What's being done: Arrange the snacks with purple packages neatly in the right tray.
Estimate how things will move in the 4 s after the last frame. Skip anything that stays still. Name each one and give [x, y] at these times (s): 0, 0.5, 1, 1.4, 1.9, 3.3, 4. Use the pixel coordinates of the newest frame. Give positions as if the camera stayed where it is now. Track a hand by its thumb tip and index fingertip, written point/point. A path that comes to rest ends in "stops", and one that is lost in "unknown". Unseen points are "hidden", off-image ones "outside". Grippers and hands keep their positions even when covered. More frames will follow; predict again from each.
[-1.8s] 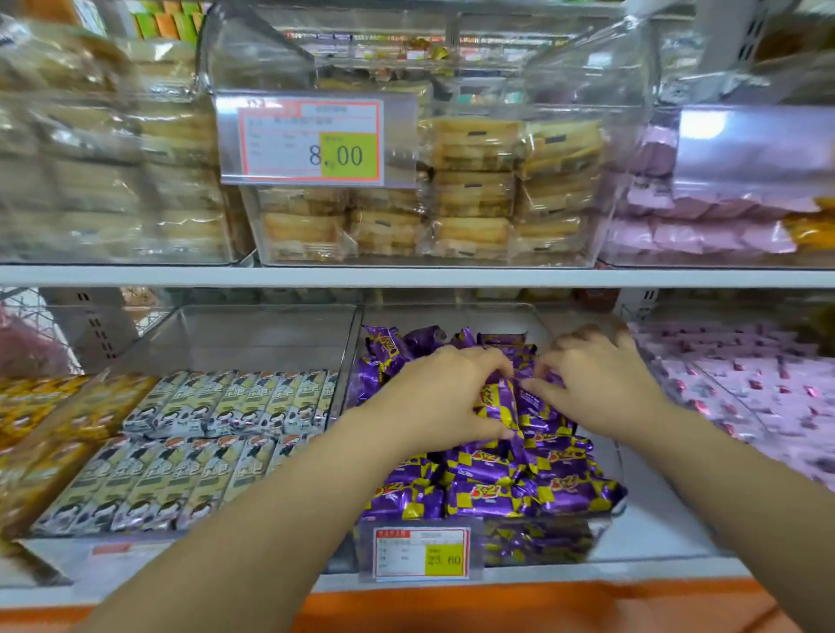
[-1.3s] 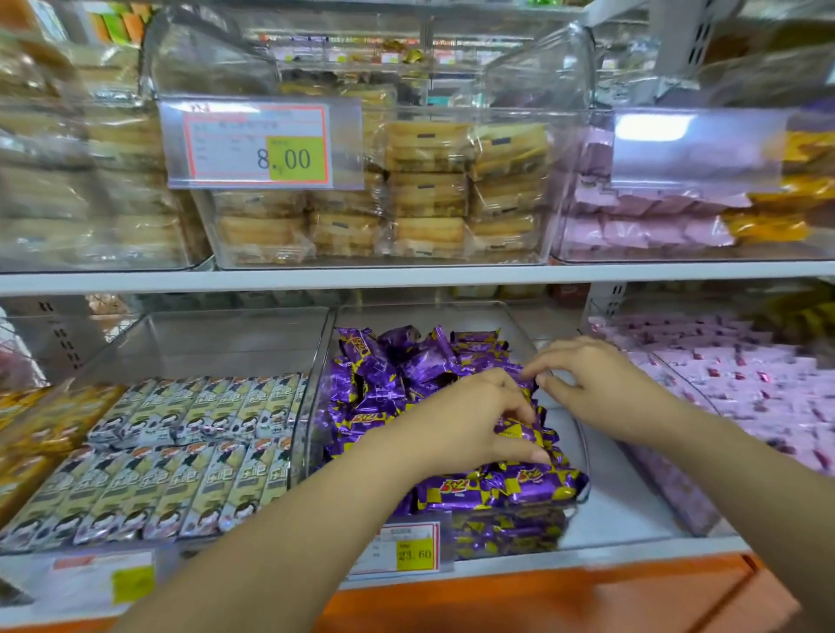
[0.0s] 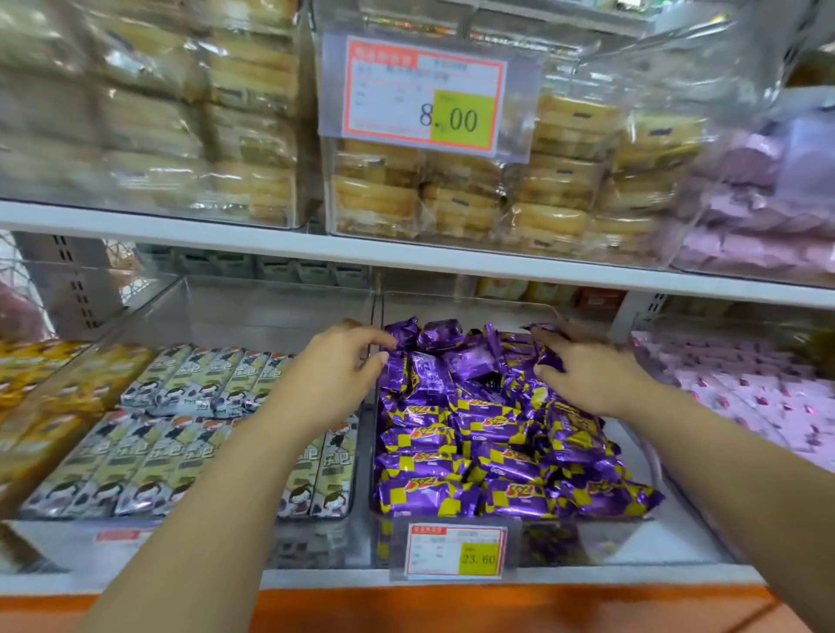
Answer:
purple and yellow snack packet: [429, 376] [429, 376] [399, 372] [444, 434] [456, 447] stops
purple and yellow snack packet: [441, 335] [441, 335] [441, 335] [441, 335] [441, 335] [442, 337] [431, 350]
left hand: [386, 348]/[399, 335] [384, 348]/[397, 336] [384, 349]/[395, 333] [381, 350]/[395, 335] [383, 351]/[395, 337] [381, 352]/[397, 342] [425, 367]/[418, 295]
right hand: [531, 363]/[531, 326] [466, 345]/[463, 310] [403, 349]/[395, 343] [477, 412]/[439, 407] [468, 387]/[441, 392] [457, 356]/[434, 309] [434, 372]/[412, 320]

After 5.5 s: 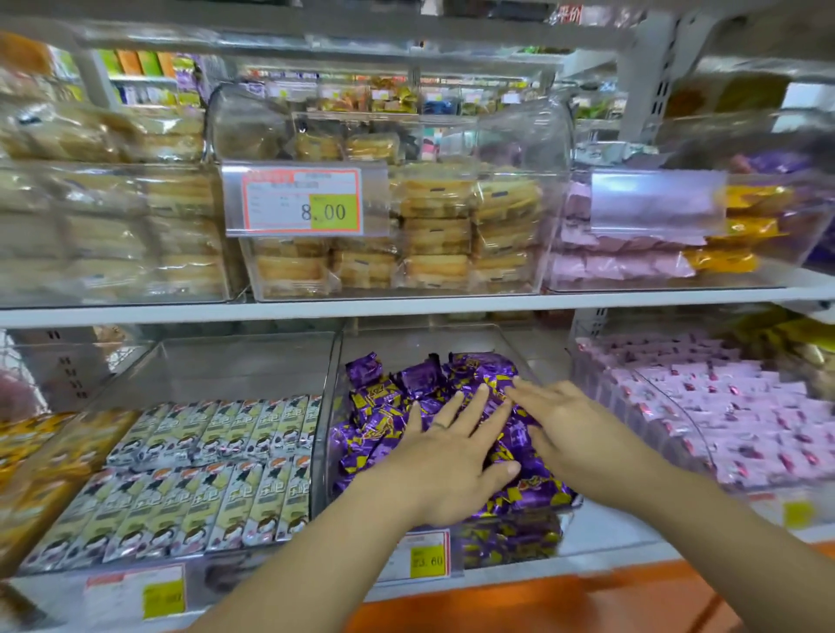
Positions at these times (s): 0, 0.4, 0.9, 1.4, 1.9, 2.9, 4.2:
purple and yellow snack packet: hidden hidden [372, 405] [366, 397] [359, 357] [365, 397] [359, 398]
left hand: [514, 460]/[511, 395] [381, 380]/[395, 360] [324, 381]/[340, 369] [326, 384]/[344, 371] [349, 376]/[346, 352] [316, 375]/[321, 363] [318, 379]/[324, 366]
right hand: [525, 417]/[493, 372] [443, 390]/[420, 373] [384, 431]/[379, 402] [363, 399]/[354, 370] [358, 376]/[357, 338] [386, 385]/[373, 374] [375, 375]/[358, 347]

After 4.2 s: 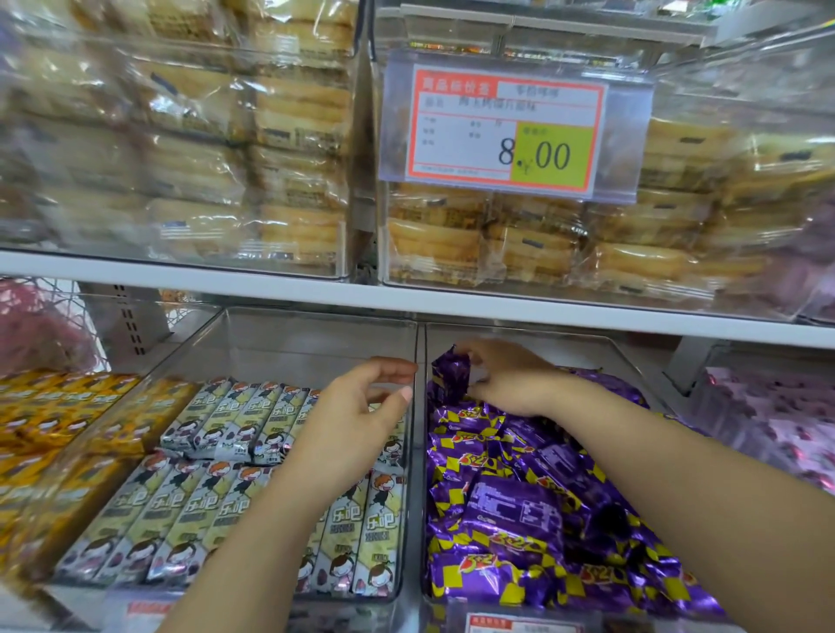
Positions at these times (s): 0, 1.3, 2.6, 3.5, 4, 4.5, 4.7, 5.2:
purple and yellow snack packet: [450, 375] [496, 432] [447, 406] [450, 403] hidden hidden hidden hidden
purple and yellow snack packet: hidden hidden hidden [506, 394] [483, 407] [471, 424] [483, 396] [444, 395]
left hand: [412, 384]/[423, 370] [465, 435]/[462, 397] [408, 388]/[422, 370] [408, 385]/[420, 370] [467, 400]/[454, 357] [463, 427]/[475, 377] [446, 402]/[449, 356] [401, 378]/[412, 356]
right hand: [465, 383]/[445, 345] [499, 457]/[497, 374] [453, 418]/[444, 387] [509, 400]/[496, 373] [516, 404]/[459, 377] [480, 425]/[454, 366] [499, 380]/[490, 355] [475, 388]/[446, 379]

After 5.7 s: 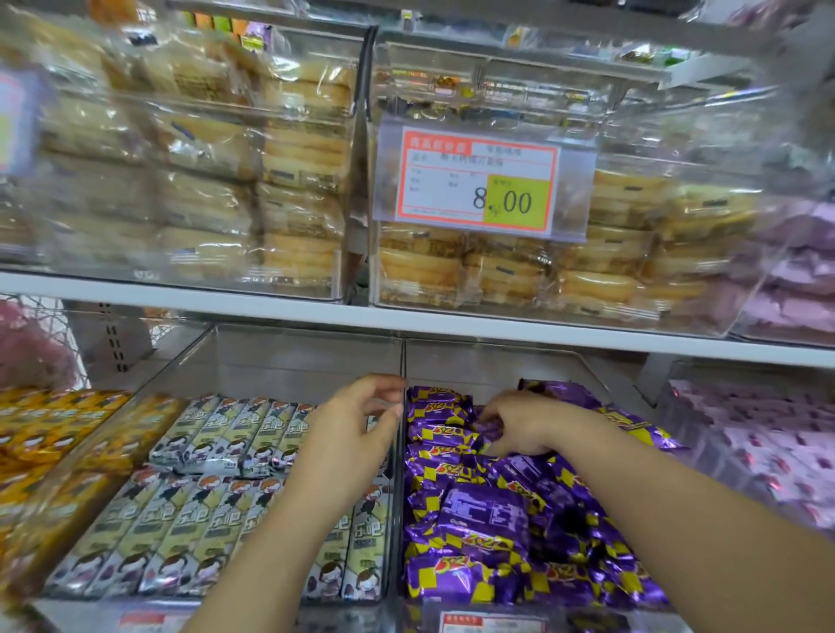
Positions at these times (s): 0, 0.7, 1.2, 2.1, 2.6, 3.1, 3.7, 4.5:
purple and yellow snack packet: [485, 512] [485, 512] [485, 512] [485, 512] [485, 512] [485, 512] [469, 466] [474, 429]
purple and yellow snack packet: [489, 428] [503, 411] [469, 429] [433, 391] stops
purple and yellow snack packet: hidden hidden hidden hidden hidden hidden [566, 483] [557, 465]
left hand: [398, 403]/[411, 382] [419, 413]/[434, 385] [473, 449]/[463, 421] [386, 393]/[394, 371] [393, 399]/[402, 378] [488, 490]/[500, 451] [492, 493]/[481, 415] [472, 445]/[466, 402]
right hand: [481, 450]/[480, 421] [514, 430]/[490, 380] [498, 472]/[488, 416] [455, 384]/[431, 374] [455, 386]/[438, 358] [538, 491]/[500, 440] [547, 507]/[515, 417] [544, 493]/[515, 421]

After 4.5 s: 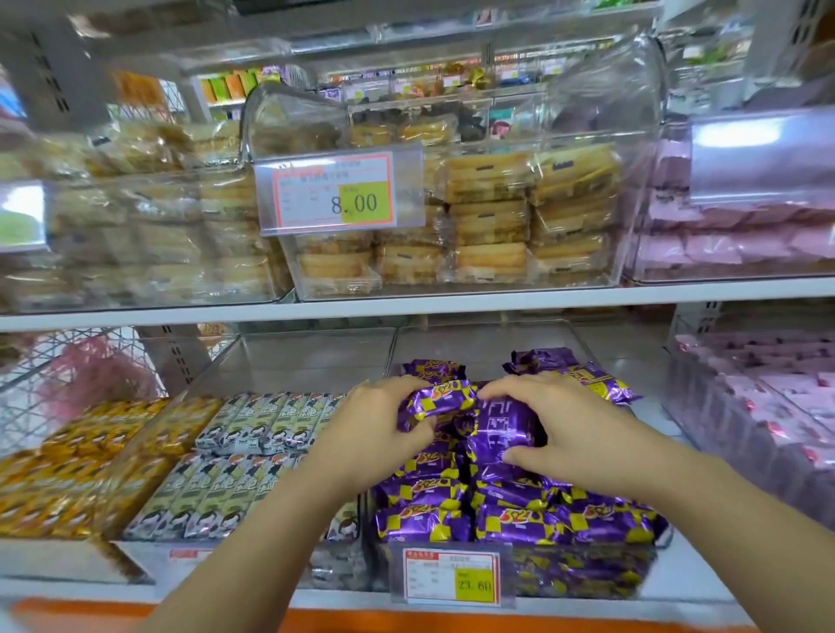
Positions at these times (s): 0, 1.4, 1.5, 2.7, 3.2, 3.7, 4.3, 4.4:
purple and yellow snack packet: [440, 398] [434, 423] [445, 438] [493, 370] [485, 372] [489, 373] hidden hidden
purple and yellow snack packet: [504, 422] [486, 391] [477, 408] [498, 352] [489, 359] [495, 360] hidden hidden
left hand: [433, 412]/[432, 376] [420, 434]/[446, 399] [426, 443]/[452, 413] [487, 383]/[484, 334] [479, 388]/[473, 342] [487, 381]/[482, 344] [474, 465]/[544, 433] [482, 469]/[532, 420]
right hand: [493, 447]/[464, 387] [492, 422]/[455, 359] [491, 432]/[441, 372] [544, 424]/[536, 374] [550, 419]/[537, 369] [560, 409]/[541, 370] [578, 410]/[546, 378] [577, 410]/[545, 378]

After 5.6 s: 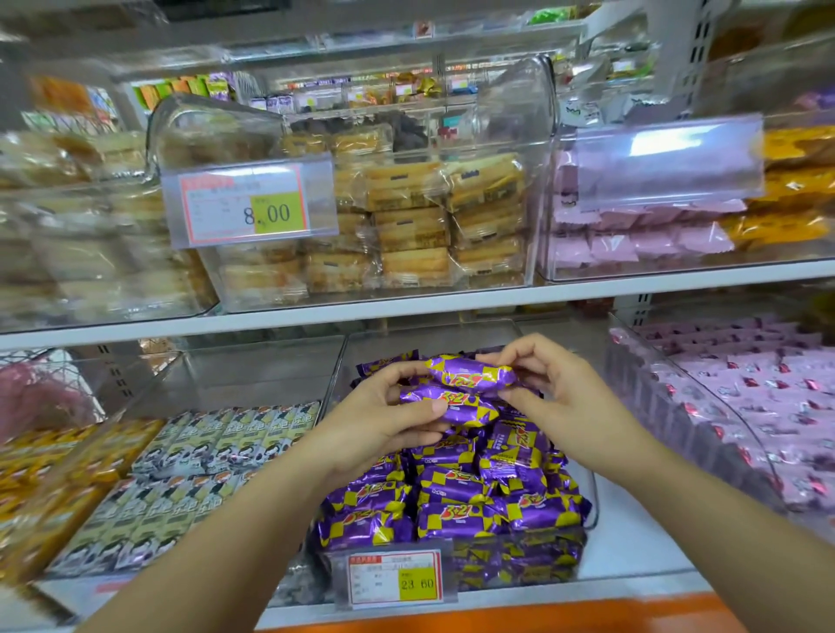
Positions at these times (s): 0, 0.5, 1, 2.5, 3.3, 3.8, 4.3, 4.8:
purple and yellow snack packet: [450, 406] [422, 382] [403, 394] [440, 369] hidden hidden hidden hidden
purple and yellow snack packet: [470, 375] [454, 383] [453, 420] [450, 387] [442, 399] [436, 397] stops
purple and yellow snack packet: [514, 452] [514, 452] [514, 452] [514, 452] [514, 452] [509, 454] [499, 423] [493, 386]
left hand: [447, 407]/[442, 374] [435, 384]/[443, 371] [410, 387]/[410, 378] [450, 395]/[428, 354] [437, 409]/[439, 358] [435, 443]/[440, 410] [436, 463]/[441, 428] [437, 487]/[443, 416]
right hand: [499, 391]/[492, 370] [480, 363]/[464, 364] [452, 429]/[459, 393] [509, 378]/[500, 358] [527, 394]/[492, 389] [526, 462]/[472, 408] [489, 455]/[487, 394] [484, 414]/[475, 333]

